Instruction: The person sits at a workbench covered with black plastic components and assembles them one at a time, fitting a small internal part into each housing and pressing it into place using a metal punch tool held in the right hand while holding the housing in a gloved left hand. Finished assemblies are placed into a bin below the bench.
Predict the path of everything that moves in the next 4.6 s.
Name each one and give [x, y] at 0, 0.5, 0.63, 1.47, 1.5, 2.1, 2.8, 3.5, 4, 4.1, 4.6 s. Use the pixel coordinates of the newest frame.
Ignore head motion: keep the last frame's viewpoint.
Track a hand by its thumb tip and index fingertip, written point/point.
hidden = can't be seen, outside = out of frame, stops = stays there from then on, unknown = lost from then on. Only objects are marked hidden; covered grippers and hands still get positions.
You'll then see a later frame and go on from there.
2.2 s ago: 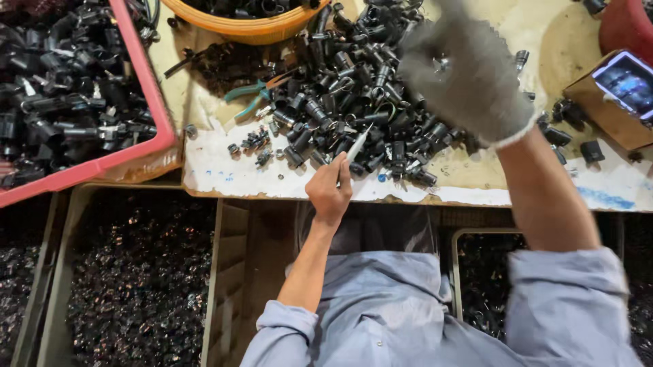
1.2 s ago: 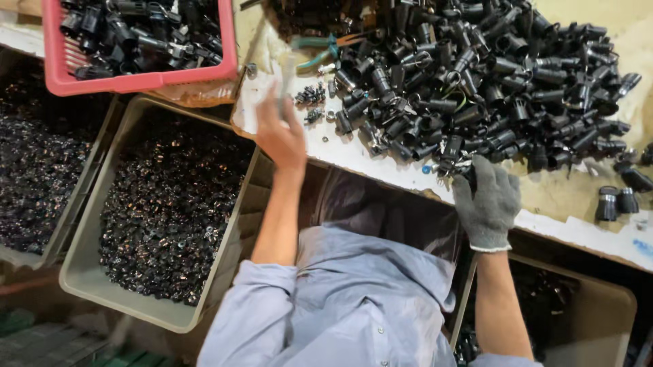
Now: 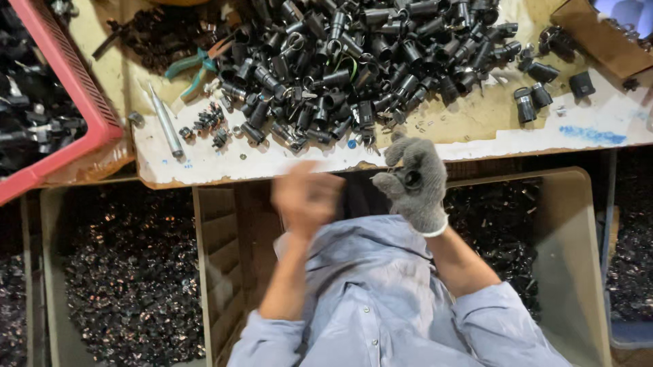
black cylindrical lock housing: [411, 179] [397, 200] [394, 203] hidden hidden hidden hidden hidden hidden hidden hidden
black cylindrical lock housing: [365, 114] [365, 114] [365, 114] [370, 112] [370, 111] [390, 179] [380, 197] hidden hidden hidden hidden
black cylindrical lock housing: hidden hidden hidden hidden hidden hidden hidden hidden [446, 121] [439, 152] [403, 197]
left hand: [330, 177]/[314, 163] [380, 205]/[381, 193] [379, 207]/[377, 194] [257, 201]/[264, 195] [268, 199]/[275, 194] [369, 191]/[362, 170] [366, 203]/[366, 190] [274, 204]/[283, 198] [264, 170]/[256, 162] [248, 156]/[233, 144] [239, 136]/[225, 121]
right hand: [374, 176]/[404, 164] [376, 212]/[380, 184] [372, 211]/[379, 183] [361, 122]/[374, 114] [358, 120]/[372, 114] [369, 186]/[383, 157] [362, 200]/[380, 171] [376, 99]/[375, 68] [414, 119]/[434, 112] [405, 133]/[426, 135] [382, 181]/[392, 186]

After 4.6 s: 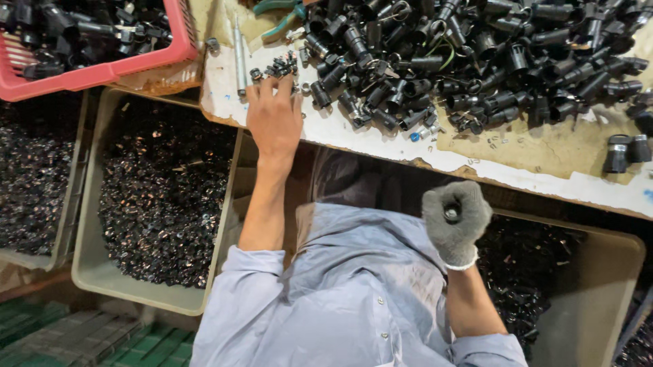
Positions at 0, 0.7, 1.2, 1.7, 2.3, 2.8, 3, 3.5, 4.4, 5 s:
black cylindrical lock housing: [451, 213] [447, 216] [414, 224] [408, 226] hidden hidden hidden hidden hidden hidden
black cylindrical lock housing: hidden hidden hidden hidden hidden hidden hidden [549, 124] [412, 219] [413, 232]
small black switch insert: hidden [255, 108] [410, 220] [402, 222] hidden hidden hidden hidden hidden hidden
small black switch insert: hidden hidden hidden hidden hidden hidden hidden [276, 46] [404, 177] [403, 227]
left hand: [299, 98]/[291, 78] [273, 90]/[273, 91] [421, 228]/[418, 215] [408, 229]/[412, 220] [295, 89]/[281, 61] [298, 69]/[291, 56] [300, 73]/[291, 57] [283, 61]/[273, 37] [394, 169]/[412, 168] [402, 231]/[405, 223]
right hand: [433, 189]/[443, 198] [425, 201]/[456, 187] [406, 230]/[417, 194] [401, 233]/[414, 195] [489, 234]/[490, 229] [516, 216]/[527, 209] [538, 184]/[559, 175] [535, 125]/[558, 122] [396, 207]/[409, 212] [405, 236]/[419, 213]

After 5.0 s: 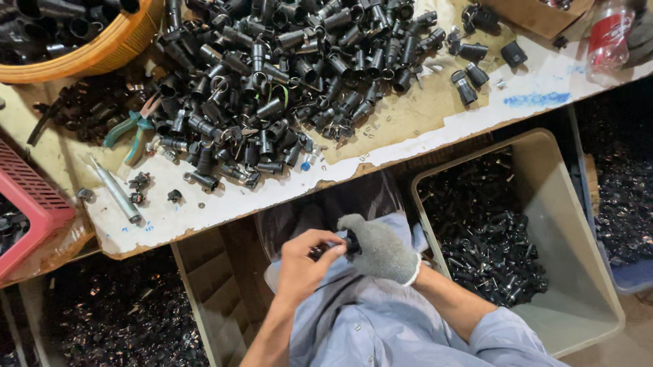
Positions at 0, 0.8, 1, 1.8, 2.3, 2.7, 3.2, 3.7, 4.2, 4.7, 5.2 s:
black cylindrical lock housing: hidden hidden hidden [373, 115] [338, 240] [339, 242] [341, 242] [338, 243] [343, 242] [347, 242] [338, 246]
small black switch insert: hidden hidden [333, 249] [312, 248] [334, 239] [336, 239] hidden hidden hidden hidden hidden
small black switch insert: hidden hidden hidden [308, 273] [310, 263] [311, 253] [314, 252] [318, 251] [323, 250] [327, 249] [317, 252]
left hand: [339, 249]/[337, 240] [306, 221]/[311, 215] [334, 247]/[341, 241] [306, 248]/[307, 247] [337, 245]/[330, 237] [336, 245]/[335, 238] [341, 244]/[339, 236] [339, 239]/[338, 233] [300, 233]/[302, 226] [349, 240]/[346, 231] [340, 246]/[339, 238]
right hand: [347, 249]/[344, 224] [395, 218]/[390, 218] [428, 208]/[427, 189] [355, 117]/[372, 97] [329, 243]/[330, 224] [335, 246]/[333, 229] [335, 245]/[338, 234] [336, 241]/[330, 217] [400, 223]/[395, 219] [350, 241]/[341, 215] [345, 255]/[331, 218]

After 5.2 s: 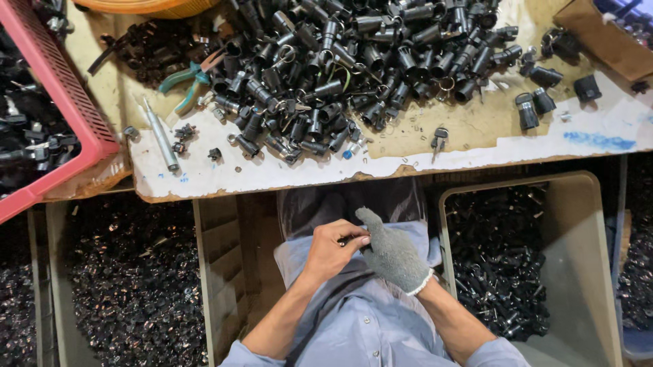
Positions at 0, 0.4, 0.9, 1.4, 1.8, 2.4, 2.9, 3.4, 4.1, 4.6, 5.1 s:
black cylindrical lock housing: hidden hidden hidden hidden [427, 75] [416, 164] [367, 230] [385, 232] [366, 239] [353, 230] [345, 241]
small black switch insert: [343, 241] hidden hidden hidden hidden [336, 225] [362, 229] hidden hidden hidden hidden
left hand: [367, 241]/[367, 233] [365, 242]/[366, 234] [341, 210]/[348, 202] [355, 227]/[364, 220] [343, 244]/[338, 240] [334, 232]/[331, 225] [362, 237]/[358, 226] [331, 224]/[331, 209] [341, 250]/[342, 242] [338, 239]/[339, 233] [338, 241]/[335, 240]
right hand: [368, 250]/[363, 211] [366, 253]/[362, 212] [407, 230]/[403, 210] [445, 167]/[445, 153] [420, 94]/[427, 94] [396, 177]/[406, 162] [356, 231]/[363, 219] [363, 235]/[375, 230] [396, 274]/[385, 272] [389, 263]/[377, 267] [367, 271]/[356, 252]

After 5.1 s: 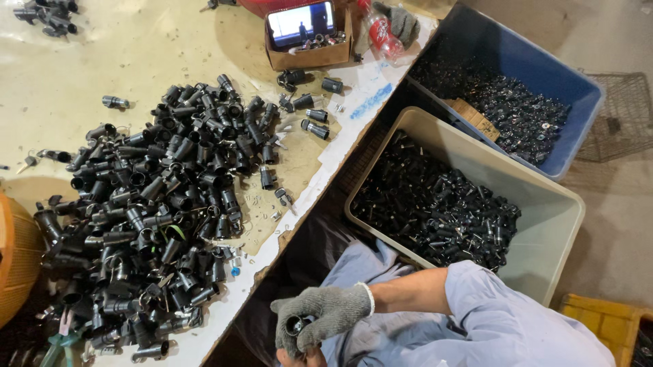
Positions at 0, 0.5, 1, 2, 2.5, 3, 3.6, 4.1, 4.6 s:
black cylindrical lock housing: [297, 325] hidden hidden hidden hidden [310, 285] [311, 289] [308, 308] [307, 320]
left hand: [308, 323]/[308, 323] [326, 314]/[328, 319] [273, 319]/[290, 319] [308, 311]/[312, 320] [312, 310]/[314, 327] [310, 301]/[317, 318] [312, 293]/[321, 296] [326, 317]/[326, 309] [327, 325]/[326, 332]
right hand: [301, 348]/[285, 340] [294, 284]/[309, 293] [295, 323]/[307, 328] [287, 271]/[288, 271] [287, 262]/[288, 261] [292, 258]/[292, 258] [285, 269]/[287, 269] [305, 330]/[297, 326] [304, 352]/[295, 338]

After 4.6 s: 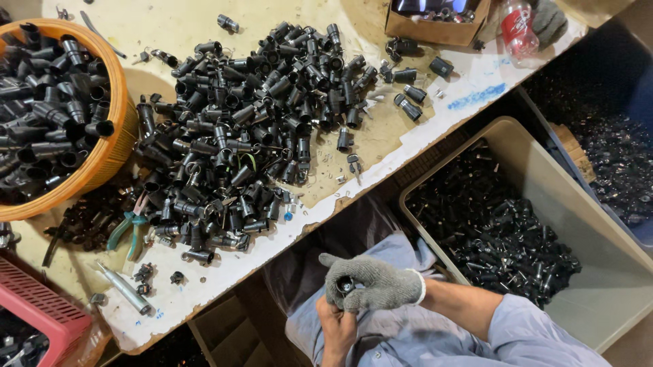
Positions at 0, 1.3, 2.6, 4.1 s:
black cylindrical lock housing: [346, 285] [351, 233] [336, 208] [341, 175]
left hand: [357, 297]/[353, 304] [316, 269]/[318, 268] [293, 268]/[266, 255] [134, 292]/[120, 303]
right hand: [345, 311]/[338, 296] [360, 220]/[350, 215] [334, 217]/[329, 202] [328, 183]/[332, 172]

